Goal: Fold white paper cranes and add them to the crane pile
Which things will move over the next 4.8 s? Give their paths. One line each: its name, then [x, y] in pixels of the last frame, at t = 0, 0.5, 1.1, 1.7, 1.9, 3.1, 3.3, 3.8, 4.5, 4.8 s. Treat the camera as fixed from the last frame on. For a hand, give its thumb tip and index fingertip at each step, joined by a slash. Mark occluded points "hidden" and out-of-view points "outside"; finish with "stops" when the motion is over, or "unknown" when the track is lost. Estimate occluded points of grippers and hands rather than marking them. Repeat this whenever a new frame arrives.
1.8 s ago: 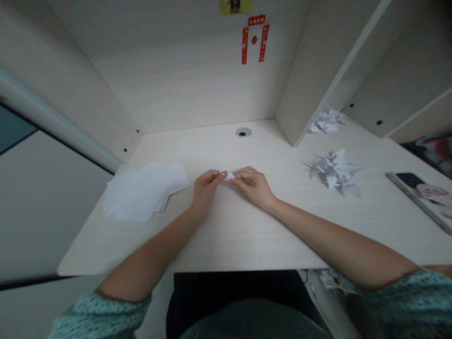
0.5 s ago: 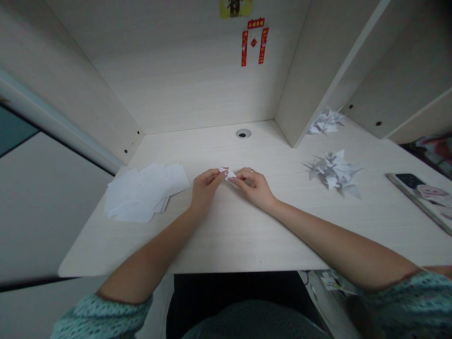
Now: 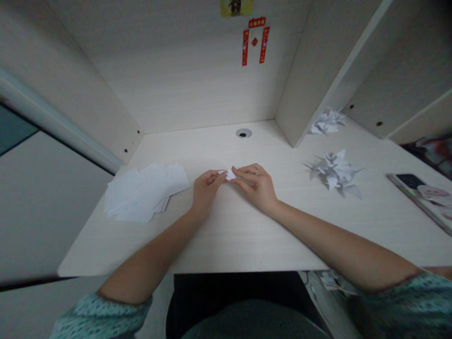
left hand: [227, 173]/[227, 173] [228, 175]/[229, 171] [234, 179]/[230, 169] [235, 180]/[232, 173] [233, 178]/[230, 177] [231, 178]/[231, 179] [233, 179]/[232, 176] [232, 178]/[231, 182] [236, 182]/[231, 189] [235, 181]/[232, 185]
right hand: [233, 181]/[229, 170] [232, 181]/[228, 172] [234, 179]/[231, 172] [236, 174]/[232, 175] [236, 175]/[232, 174] [234, 175]/[234, 175] [235, 176]/[234, 175] [236, 175]/[233, 173] [239, 172]/[237, 174] [241, 170]/[241, 173]

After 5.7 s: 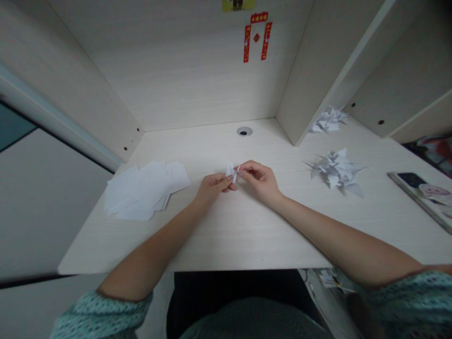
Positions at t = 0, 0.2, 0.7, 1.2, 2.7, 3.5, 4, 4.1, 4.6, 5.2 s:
right hand: [238, 172]/[237, 172] [238, 173]/[237, 174] [240, 174]/[240, 174] [241, 173]/[240, 174] [249, 162]/[245, 165] [241, 172]/[239, 172] [241, 172]/[239, 174] [241, 172]/[239, 174] [241, 169]/[237, 167] [238, 172]/[237, 173]

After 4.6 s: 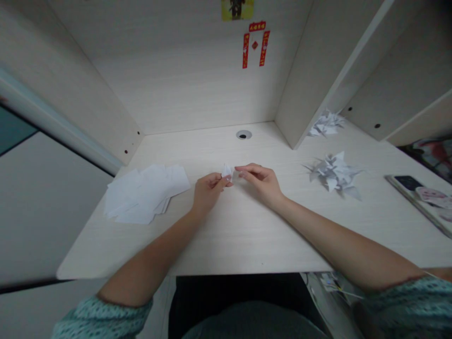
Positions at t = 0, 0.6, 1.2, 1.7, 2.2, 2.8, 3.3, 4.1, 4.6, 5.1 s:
left hand: [232, 178]/[231, 184] [233, 180]/[230, 185] [232, 181]/[231, 185] [234, 181]/[233, 187] [238, 185]/[232, 190] [234, 179]/[228, 189] stops

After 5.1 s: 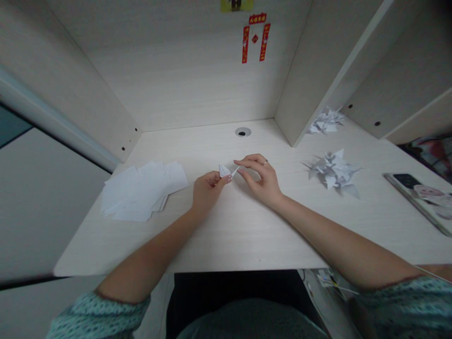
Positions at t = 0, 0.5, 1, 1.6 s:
right hand: [242, 171]/[235, 161] [242, 171]/[236, 165] [242, 170]/[238, 167] [238, 170]/[237, 170]

